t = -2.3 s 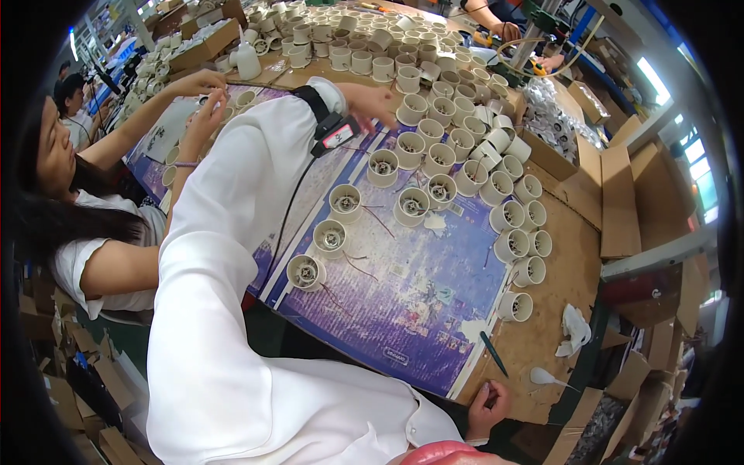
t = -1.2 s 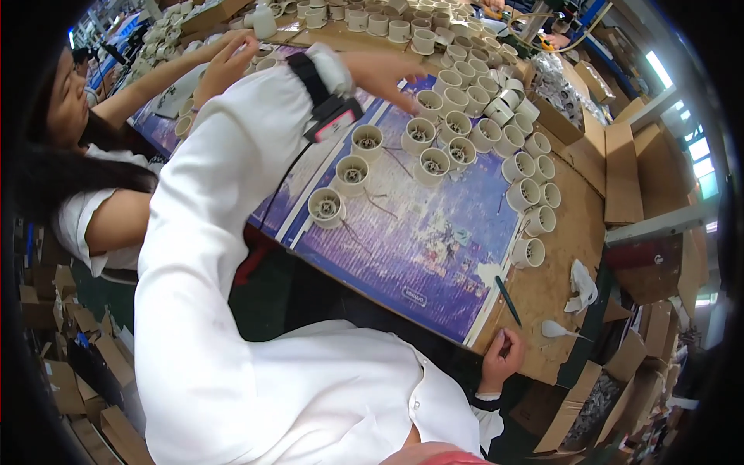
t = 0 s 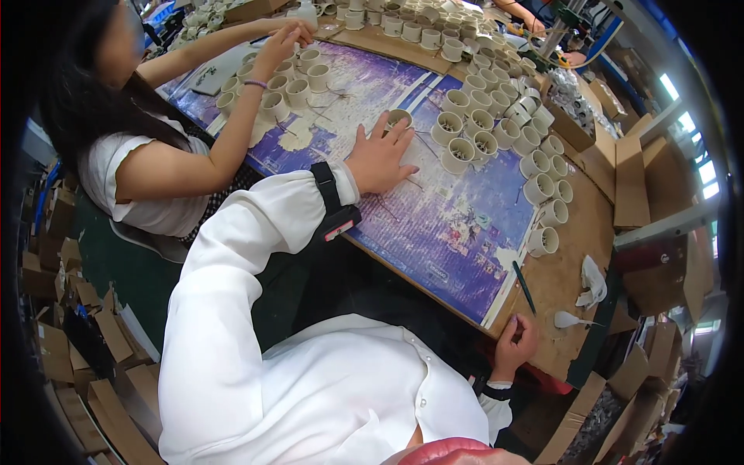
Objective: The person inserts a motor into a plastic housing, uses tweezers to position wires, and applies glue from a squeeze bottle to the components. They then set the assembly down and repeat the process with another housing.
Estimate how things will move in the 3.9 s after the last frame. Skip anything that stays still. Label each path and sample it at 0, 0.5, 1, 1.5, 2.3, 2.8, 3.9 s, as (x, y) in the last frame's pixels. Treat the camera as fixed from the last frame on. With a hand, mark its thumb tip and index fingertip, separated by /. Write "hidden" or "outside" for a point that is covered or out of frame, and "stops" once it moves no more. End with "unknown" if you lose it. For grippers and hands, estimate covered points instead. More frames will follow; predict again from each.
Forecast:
cream plastic housing with motor and wires: (459, 155) (459, 155) (459, 155) (459, 155) (459, 155) (459, 155) (445, 186)
cream plastic housing with motor and wires: (399, 122) (371, 106) stops
left hand: (410, 169)/(408, 130) (392, 149)/(383, 110) (384, 155)/(382, 115) (387, 155)/(385, 115) (473, 107)/(453, 85) (494, 143)/(483, 136) (451, 214)/(461, 176)
right hand: (515, 319)/(518, 318) (515, 320)/(517, 317) (517, 320)/(519, 318) (517, 317)/(521, 314) (514, 318)/(517, 316) (515, 317)/(516, 316) (496, 253)/(507, 241)

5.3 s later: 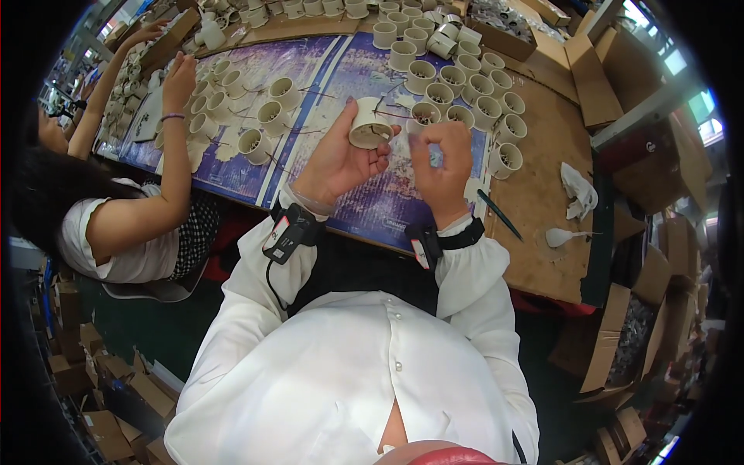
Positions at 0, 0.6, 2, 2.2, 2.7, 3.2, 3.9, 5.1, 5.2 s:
cream plastic housing with motor and wires: (370, 123) (394, 147) (382, 146) (380, 151) (372, 151) (368, 153) (376, 152) (357, 125) (362, 136)
left hand: (351, 100)/(388, 113) (381, 121)/(410, 138) (393, 166)/(393, 122) (391, 177)/(392, 129) (385, 175)/(385, 129) (385, 173)/(383, 129) (379, 174)/(379, 127) (363, 147)/(362, 104) (365, 150)/(364, 108)
right hand: (410, 141)/(414, 139) (410, 136)/(411, 121) (413, 125)/(409, 121) (417, 138)/(415, 135) (408, 140)/(409, 138) (405, 142)/(407, 139) (393, 139)/(393, 131) (390, 141)/(396, 128) (389, 144)/(395, 136)

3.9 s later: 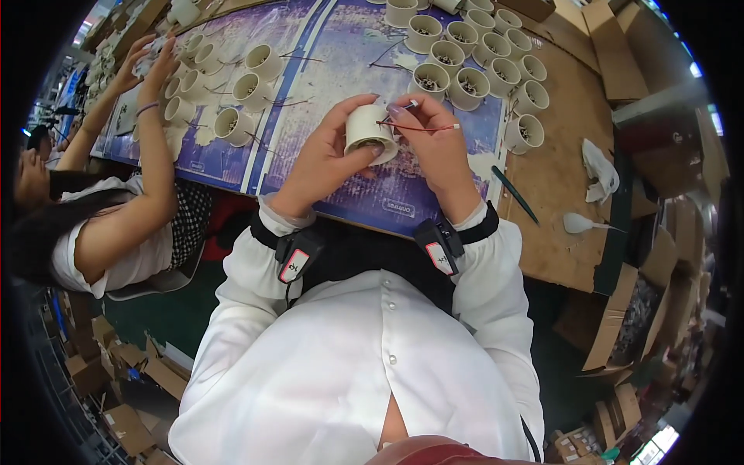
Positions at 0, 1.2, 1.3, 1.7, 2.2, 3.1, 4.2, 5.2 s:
cream plastic housing with motor and wires: (371, 133) (343, 104) (351, 117) (352, 117) (364, 92) (358, 116) (370, 112) (387, 99)
left hand: (376, 157)/(374, 99) (354, 126)/(349, 75) (357, 130)/(353, 81) (360, 136)/(351, 91) (371, 126)/(350, 73) (350, 116)/(348, 85) (365, 108)/(377, 86) (367, 96)/(397, 68)
right hand: (391, 114)/(391, 104) (388, 119)/(395, 103) (386, 123)/(394, 112) (387, 124)/(390, 123) (403, 104)/(402, 101) (396, 119)/(398, 113) (403, 110)/(406, 110) (413, 108)/(421, 106)

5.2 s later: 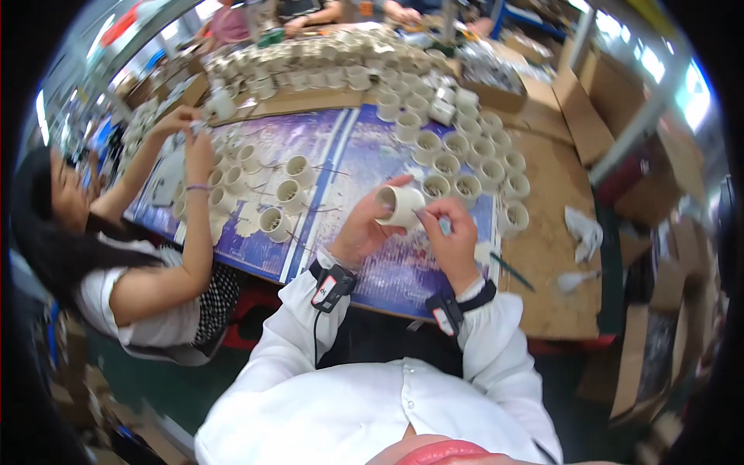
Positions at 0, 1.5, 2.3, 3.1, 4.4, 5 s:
left hand: (386, 205)/(407, 181) (396, 201)/(415, 191) (393, 202)/(413, 190) (393, 206)/(414, 193) stops

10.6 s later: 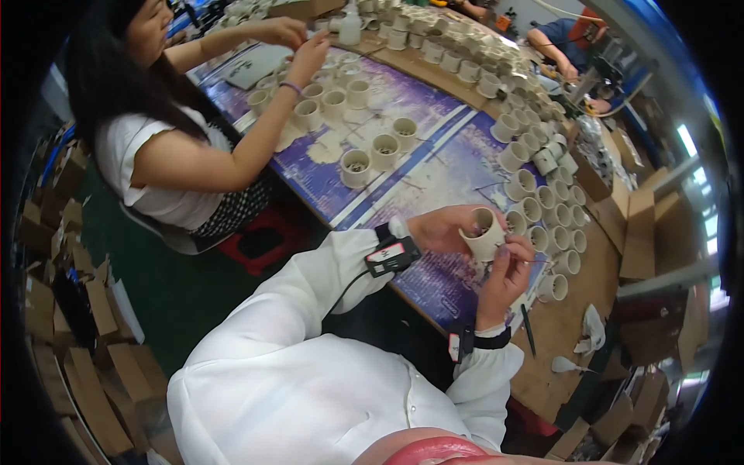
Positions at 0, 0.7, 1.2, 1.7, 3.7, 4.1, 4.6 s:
cream plastic housing with motor and wires: (482, 234) (482, 233) (482, 232) (485, 233) (480, 211) stops
left hand: (479, 229)/(504, 227) (473, 225)/(498, 224) (475, 224)/(496, 220) (476, 225)/(497, 223) (470, 200)/(492, 199) stops

